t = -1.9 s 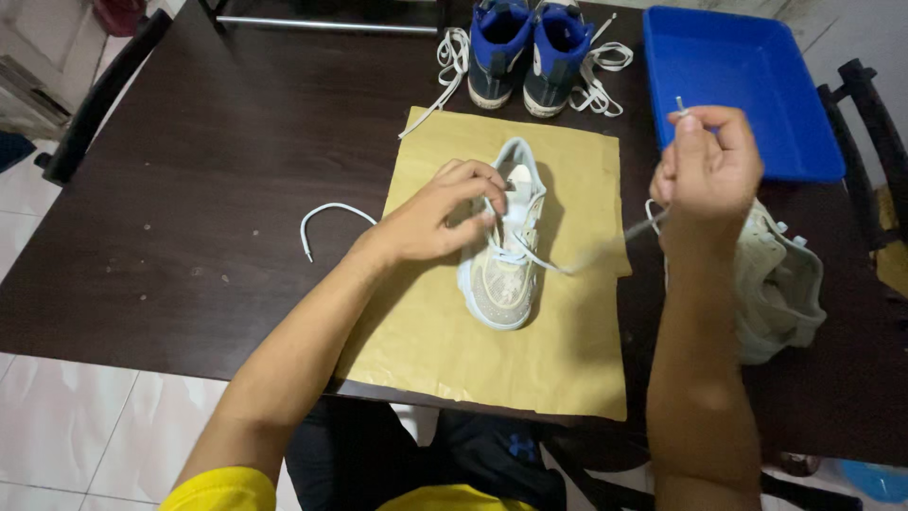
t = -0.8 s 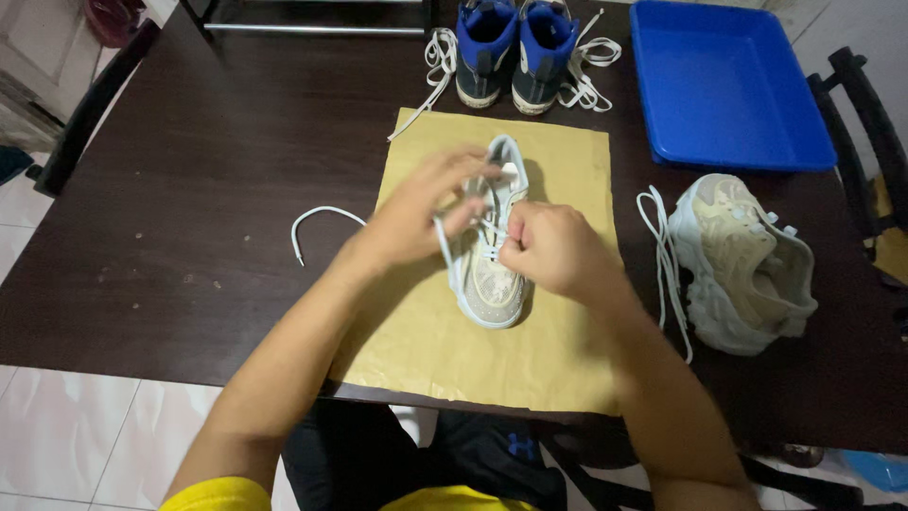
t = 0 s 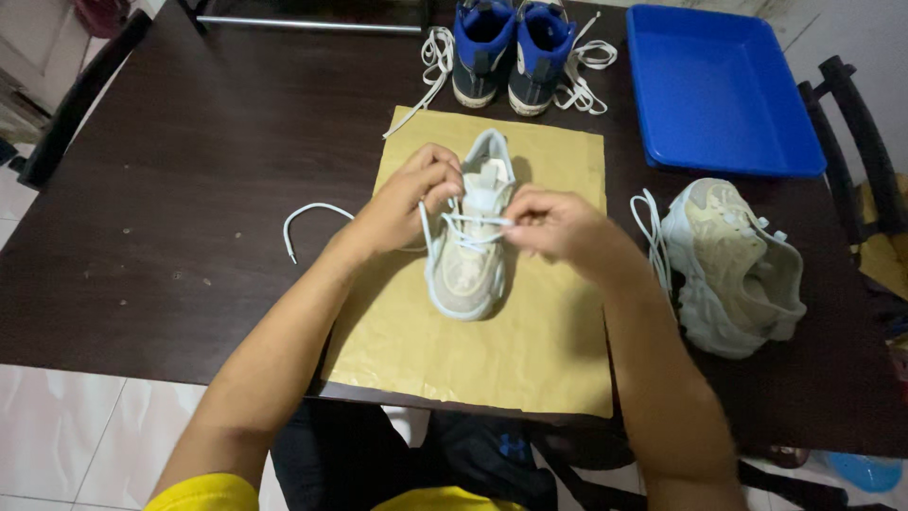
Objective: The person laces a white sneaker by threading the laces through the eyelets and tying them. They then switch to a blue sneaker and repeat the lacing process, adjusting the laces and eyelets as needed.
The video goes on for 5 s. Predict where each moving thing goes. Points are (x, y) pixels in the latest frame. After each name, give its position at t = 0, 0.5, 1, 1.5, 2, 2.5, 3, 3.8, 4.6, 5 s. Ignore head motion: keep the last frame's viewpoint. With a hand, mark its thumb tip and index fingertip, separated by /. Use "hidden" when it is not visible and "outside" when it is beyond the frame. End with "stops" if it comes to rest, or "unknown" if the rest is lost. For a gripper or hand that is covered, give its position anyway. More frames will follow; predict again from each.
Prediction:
white and beige sneaker: (472, 227) (482, 228) (482, 229) (481, 229) (489, 228) (490, 230) (492, 230) (490, 229) (491, 228) (484, 231)
white shoelace: (472, 227) (497, 231) (502, 236) (481, 246) (502, 243) (494, 250) (499, 248) (502, 243) (509, 241) (451, 251)
left hand: (458, 190)/(457, 192) (464, 204)/(463, 205) (467, 209)/(463, 203) (472, 220)/(466, 210) (500, 266)/(495, 239) (486, 276)/(469, 257) (498, 263)/(482, 252) (501, 263)/(486, 249) (502, 256)/(485, 241) (378, 260)/(370, 248)
right hand: (509, 237)/(509, 236) (665, 172)/(635, 205) (675, 129)/(671, 157) (508, 210)/(508, 201) (515, 205)/(516, 208) stops

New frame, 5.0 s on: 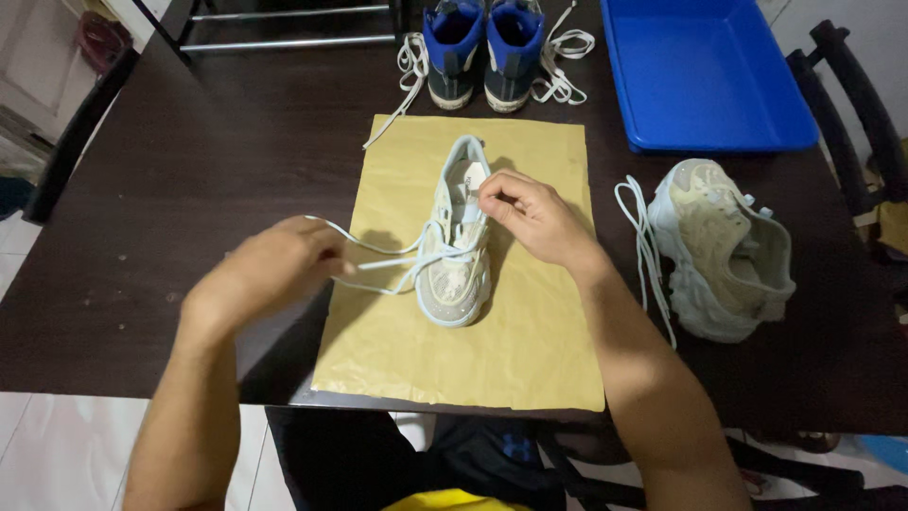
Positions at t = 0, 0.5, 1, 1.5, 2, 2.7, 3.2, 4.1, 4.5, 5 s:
white shoelace: (426, 255) (457, 253) (421, 259) (437, 260) stops
left hand: (349, 269)/(342, 256) (478, 262)/(464, 243) (331, 235)/(324, 204) (430, 238)/(422, 229) (419, 203)/(421, 207) (429, 216)/(427, 207) (428, 214)/(433, 201) (425, 210)/(432, 202) (415, 211)/(425, 188) (412, 213)/(442, 198)
right hand: (485, 204)/(484, 207) (488, 202)/(486, 207) (492, 202)/(490, 208) (478, 216)/(486, 202) (478, 223)/(466, 218) (454, 275)/(473, 268) (461, 249)/(457, 249) (481, 260)/(469, 269) (501, 196)/(489, 185) (470, 258)/(469, 256)

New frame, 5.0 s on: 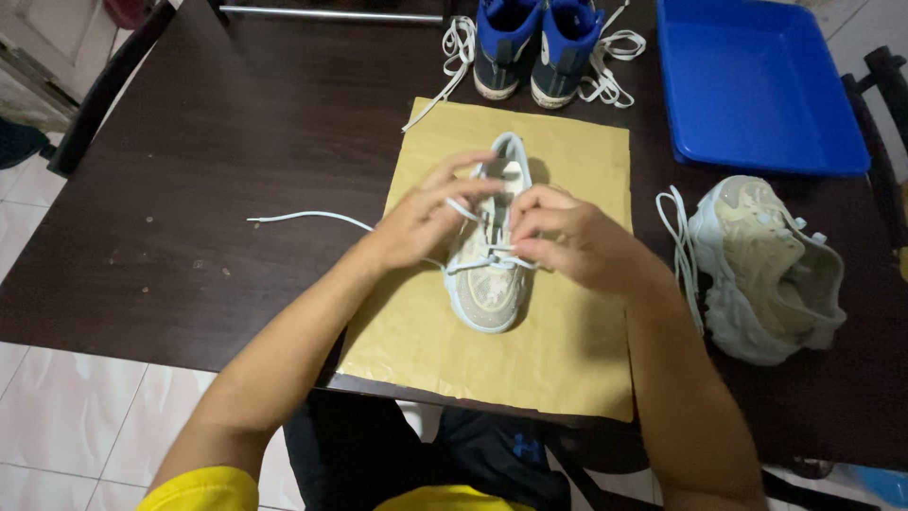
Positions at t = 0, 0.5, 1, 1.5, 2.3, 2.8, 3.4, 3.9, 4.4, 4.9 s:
white and beige sneaker: (492, 236) (496, 236) (488, 214) (478, 208) (470, 205) (475, 209) (473, 215) (477, 209) (473, 209) (481, 211)
white shoelace: (490, 255) (500, 257) (506, 238) (488, 235) (494, 221) (487, 192) (486, 199) (483, 194) (475, 218) (467, 198)
left hand: (465, 201)/(495, 189) (476, 211)/(486, 207) (454, 200)/(479, 194) (465, 204)/(471, 202) (471, 254)/(467, 229) (479, 259)/(471, 239) (476, 257)/(471, 240) (479, 250)/(471, 241) (468, 251)/(470, 238) (478, 254)/(470, 233)
right hand: (522, 253)/(520, 251) (637, 257)/(631, 266) (587, 186)/(572, 166) (535, 229)/(535, 231) (584, 176)/(569, 196) (538, 21)/outside (507, 185)/(499, 173) (502, 74)/(508, 68) (491, 182)/(498, 178) (497, 185)/(507, 197)

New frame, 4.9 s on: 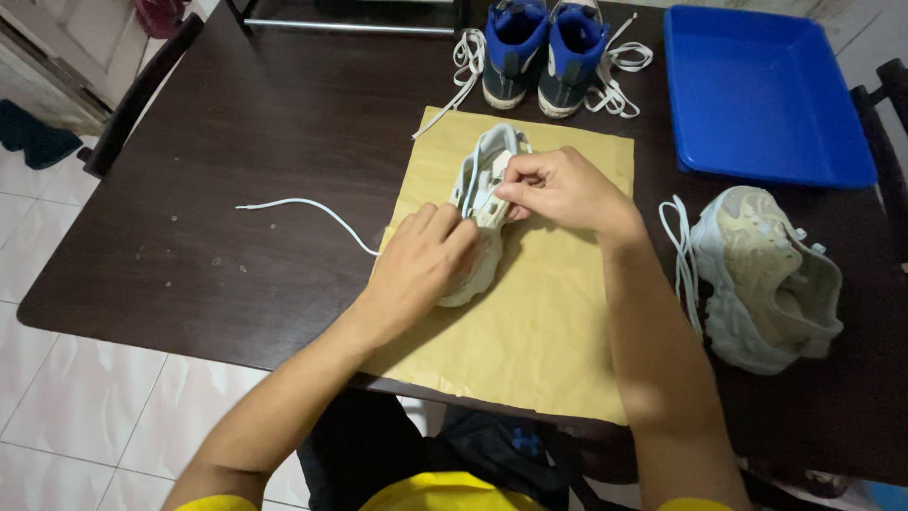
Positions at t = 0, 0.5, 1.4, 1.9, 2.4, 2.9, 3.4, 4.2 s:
white and beige sneaker: (480, 214) (510, 194) (518, 239) (517, 240) (517, 239) (526, 253) (522, 243) (514, 247)
white shoelace: (465, 202) (469, 193) (453, 229) (478, 229) (467, 230) (478, 221) (477, 218) (540, 221)
left hand: (476, 256)/(468, 235) (449, 216)/(435, 203) (426, 248)/(434, 236) (468, 267)/(465, 238) (447, 270)/(445, 239) (464, 249)/(457, 236) (453, 242)/(442, 234) (447, 247)/(453, 233)
right hand: (496, 190)/(505, 201) (524, 195)/(538, 203) (517, 246)/(525, 242) (515, 252)/(543, 253) (526, 258)/(550, 256) (602, 242)/(589, 235) (615, 231)/(613, 228) (714, 111)/(698, 115)

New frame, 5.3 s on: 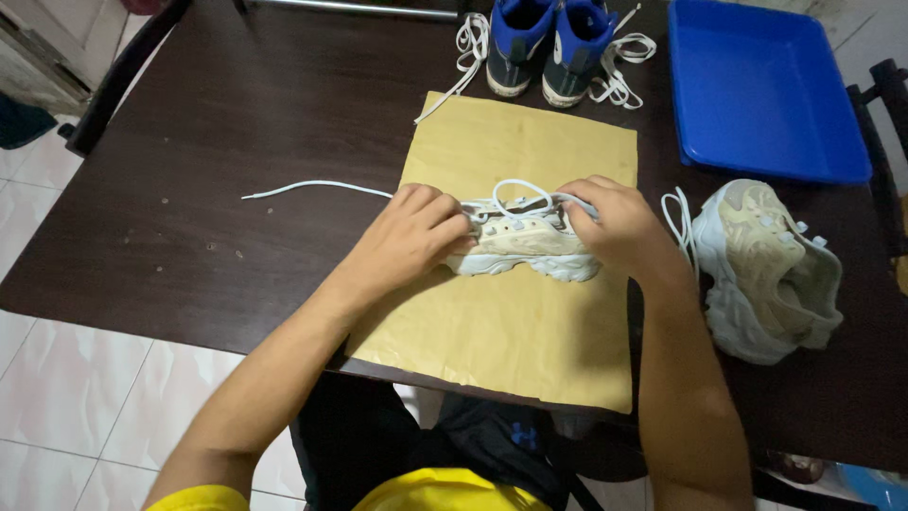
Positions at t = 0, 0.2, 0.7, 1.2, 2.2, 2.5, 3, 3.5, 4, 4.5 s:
white and beige sneaker: (516, 240) (515, 240) (519, 240) (510, 238) (511, 252) (513, 254) (521, 250) (515, 245) (504, 206) (502, 195)
white shoelace: (497, 206) (460, 212) (468, 214) (415, 229) (458, 211) (463, 216) (436, 229) (453, 213) (398, 218) (432, 269)
left hand: (465, 258)/(464, 231) (427, 256)/(430, 237) (453, 266)/(446, 237) (343, 235)/(338, 231) (474, 251)/(457, 251) (473, 249)/(464, 244) (401, 254)/(403, 252) (475, 266)/(470, 236) (481, 257)/(476, 252) (490, 195)/(486, 181)
right hand: (570, 205)/(560, 198) (571, 206)/(559, 198) (569, 206)/(557, 199) (570, 206)/(556, 200) (523, 256)/(520, 240) (506, 248)/(499, 239) (566, 175)/(561, 173) (527, 259)/(530, 238) (540, 200)/(521, 188) (544, 183)/(522, 184)

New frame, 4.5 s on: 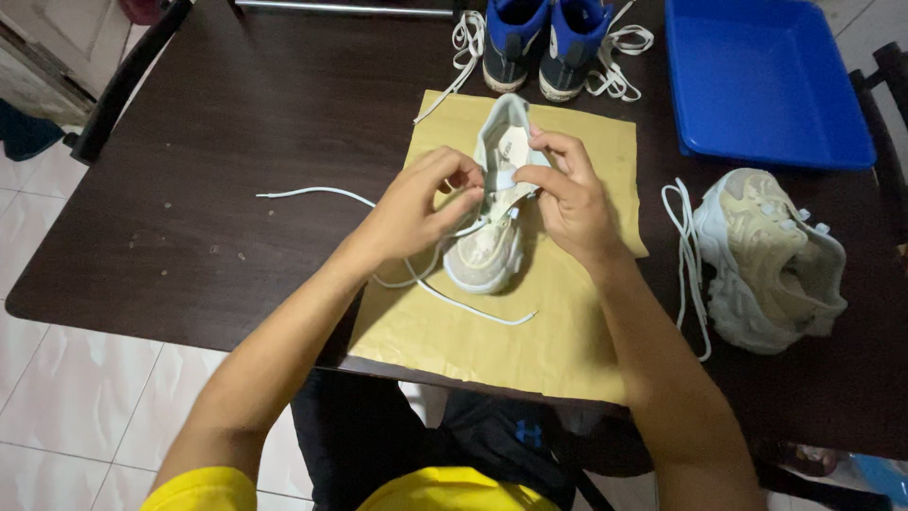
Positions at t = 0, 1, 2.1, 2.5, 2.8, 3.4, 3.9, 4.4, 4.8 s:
white shoelace: (428, 270) (424, 267) (475, 243) (483, 234) (492, 229) (540, 212) (479, 220) (479, 226) (534, 218)
left hand: (484, 195)/(479, 182) (463, 228)/(501, 192) (485, 210)/(506, 189) (490, 218)/(514, 203) (479, 229)/(506, 216) (477, 218)/(493, 209) (469, 431)/(486, 432) (498, 191)/(509, 173) (473, 183)/(480, 177)
right hand: (539, 183)/(516, 184) (482, 229)/(496, 222) (518, 207)/(523, 216) (533, 207)/(534, 229) (536, 207)/(539, 224) (664, 179)/(668, 178) (510, 228)/(510, 218) (504, 225)/(512, 224) (633, 191)/(613, 199)

